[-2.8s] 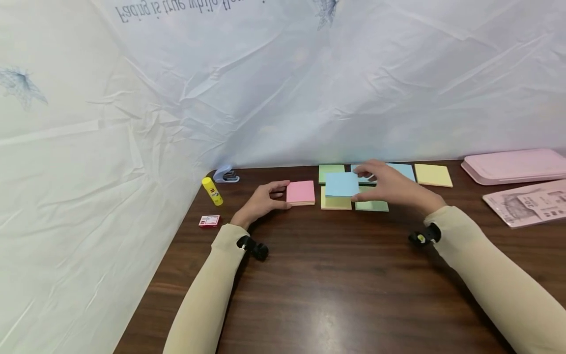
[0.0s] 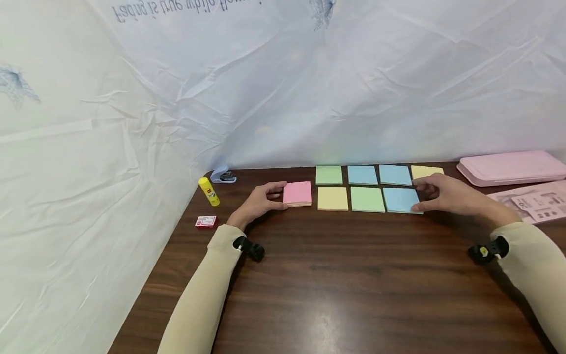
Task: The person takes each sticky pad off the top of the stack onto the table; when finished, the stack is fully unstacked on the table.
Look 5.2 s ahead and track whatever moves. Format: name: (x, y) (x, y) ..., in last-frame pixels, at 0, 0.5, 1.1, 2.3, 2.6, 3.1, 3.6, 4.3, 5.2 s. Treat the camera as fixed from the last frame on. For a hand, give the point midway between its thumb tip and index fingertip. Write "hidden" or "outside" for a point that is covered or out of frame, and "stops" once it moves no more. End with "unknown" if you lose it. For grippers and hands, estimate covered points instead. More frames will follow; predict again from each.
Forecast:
pink sticky pad: (298, 192) (298, 192) (298, 192) (301, 189) (314, 184) (359, 179) (401, 185) (430, 195) (441, 200)
right hand: (418, 196) (379, 188) (325, 186) (311, 190) (326, 186) (374, 182) (420, 188) (451, 194) (463, 203)

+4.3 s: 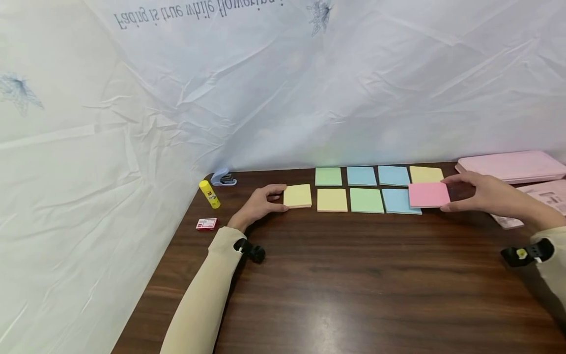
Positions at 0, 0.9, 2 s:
pink sticky pad: (429, 195) (440, 200) (440, 205)
right hand: (449, 194) (461, 202) (412, 183)

